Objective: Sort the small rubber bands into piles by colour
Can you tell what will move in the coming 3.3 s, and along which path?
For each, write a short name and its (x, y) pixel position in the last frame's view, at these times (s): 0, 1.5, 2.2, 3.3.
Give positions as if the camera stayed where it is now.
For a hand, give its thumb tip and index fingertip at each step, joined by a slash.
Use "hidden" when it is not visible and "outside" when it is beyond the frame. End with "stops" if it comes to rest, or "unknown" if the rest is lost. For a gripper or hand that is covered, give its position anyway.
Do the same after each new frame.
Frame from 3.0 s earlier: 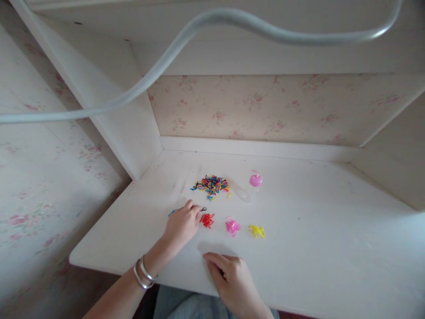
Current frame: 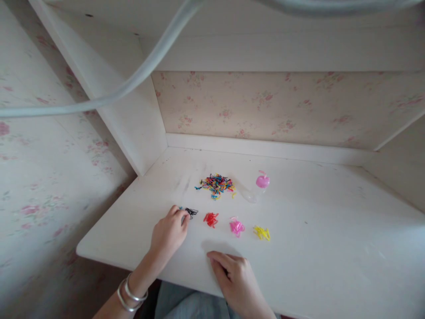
left hand: (187, 216)/(187, 217) (187, 219)/(186, 223) (182, 231)/(184, 231) (179, 236)/(183, 236)
right hand: (214, 260)/(204, 260) (214, 260)/(205, 259) (212, 229)/(205, 229) (203, 189)/(207, 185)

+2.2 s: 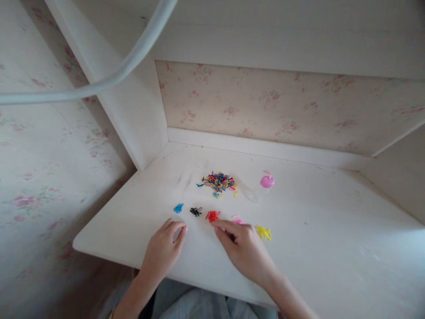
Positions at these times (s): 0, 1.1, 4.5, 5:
black rubber band: (201, 184) (202, 181) (196, 210) (196, 211)
left hand: (185, 228)/(186, 229) (182, 234)/(185, 234) (190, 211)/(190, 213) (188, 215)/(189, 215)
right hand: (218, 228)/(209, 228) (205, 186)/(209, 182) unknown

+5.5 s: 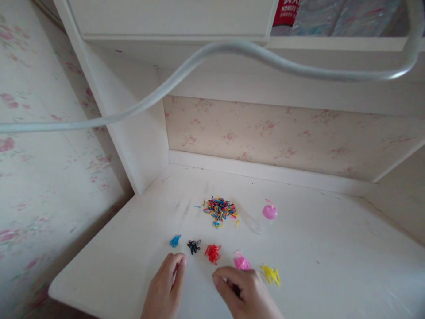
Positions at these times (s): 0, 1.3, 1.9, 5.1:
black rubber band: hidden (207, 207) (205, 203) (198, 231)
left hand: (184, 264)/(187, 265) (182, 268)/(186, 272) (181, 269)/(187, 273) (194, 232)/(195, 237)
right hand: (214, 264)/(214, 283) (203, 203)/(204, 199) (205, 196)/(206, 198) unknown

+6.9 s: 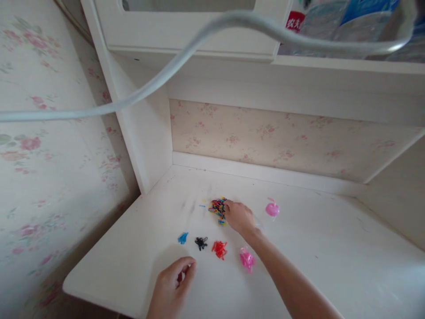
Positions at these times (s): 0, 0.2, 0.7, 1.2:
right hand: (229, 206)/(226, 206) (232, 201)/(232, 196) (228, 202)/(231, 201) (230, 202)/(229, 202)

